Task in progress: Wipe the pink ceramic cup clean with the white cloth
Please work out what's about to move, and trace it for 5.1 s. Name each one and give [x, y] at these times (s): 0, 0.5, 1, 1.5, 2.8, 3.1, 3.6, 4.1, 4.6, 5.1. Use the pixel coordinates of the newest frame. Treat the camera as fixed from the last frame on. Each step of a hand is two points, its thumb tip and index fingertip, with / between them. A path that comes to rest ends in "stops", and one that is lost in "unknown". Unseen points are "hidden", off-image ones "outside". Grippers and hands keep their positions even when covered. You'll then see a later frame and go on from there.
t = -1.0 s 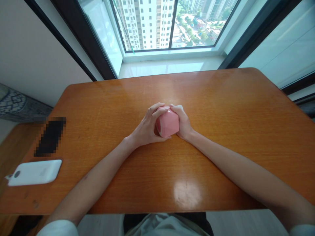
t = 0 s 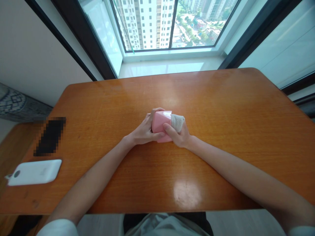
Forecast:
pink faceted ceramic cup: [162, 126] [168, 121] [169, 121] [168, 122] [166, 125] [164, 126] [164, 128] [165, 127] [161, 128] [162, 130]
white cloth: [177, 123] [181, 112] [180, 107] [181, 112] [179, 115] [178, 118] [178, 119] [178, 118] [176, 123] [176, 123]
left hand: [164, 138]/[165, 111] [168, 149]/[163, 104] [170, 139]/[169, 109] [171, 141]/[163, 108] [169, 144]/[166, 110] [169, 137]/[164, 112] [167, 151]/[168, 114] [170, 147]/[167, 113] [164, 140]/[163, 112] [167, 151]/[169, 119]
right hand: [162, 125]/[168, 131] [171, 109]/[168, 119] [171, 103]/[174, 113] [172, 109]/[167, 119] [169, 112]/[168, 122] [166, 118]/[168, 126] [165, 119]/[167, 126] [167, 118]/[166, 125] [160, 127]/[169, 132] [162, 125]/[168, 131]

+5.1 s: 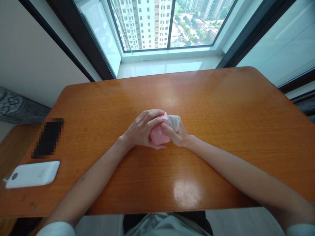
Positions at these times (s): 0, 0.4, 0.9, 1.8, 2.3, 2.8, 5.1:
left hand: [165, 151]/[166, 119] [166, 137]/[162, 113] [162, 154]/[163, 117] [164, 149]/[162, 112] [167, 151]/[166, 118] [162, 151]/[163, 113] unknown
right hand: [160, 125]/[165, 131] [160, 125]/[165, 130] [160, 126]/[166, 132] [158, 131]/[168, 135] [159, 133]/[165, 135] [156, 138]/[167, 138] unknown

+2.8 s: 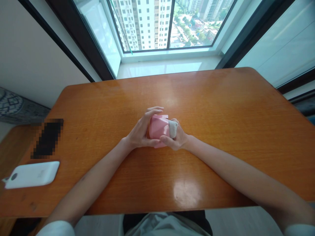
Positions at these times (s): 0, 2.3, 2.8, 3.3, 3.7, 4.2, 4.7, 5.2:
white cloth: [173, 128] hidden [174, 120] [174, 117] [174, 113] [173, 121] stops

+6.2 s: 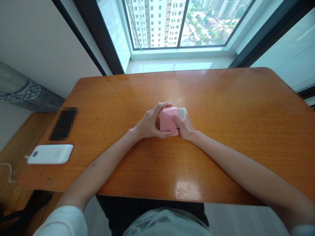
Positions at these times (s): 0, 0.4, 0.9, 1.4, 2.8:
left hand: [172, 137]/[172, 107] [167, 137]/[170, 105] [172, 141]/[175, 110] [169, 138]/[170, 105] [170, 143]/[175, 112]
right hand: [170, 114]/[169, 121] [168, 116]/[173, 125] [171, 114]/[169, 122] [166, 120]/[172, 126] [169, 114]/[170, 123]

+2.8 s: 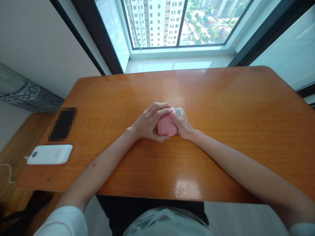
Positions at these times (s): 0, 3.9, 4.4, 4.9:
right hand: [168, 113]/[169, 122] [160, 123]/[173, 125] [161, 123]/[173, 126] [162, 118]/[172, 125]

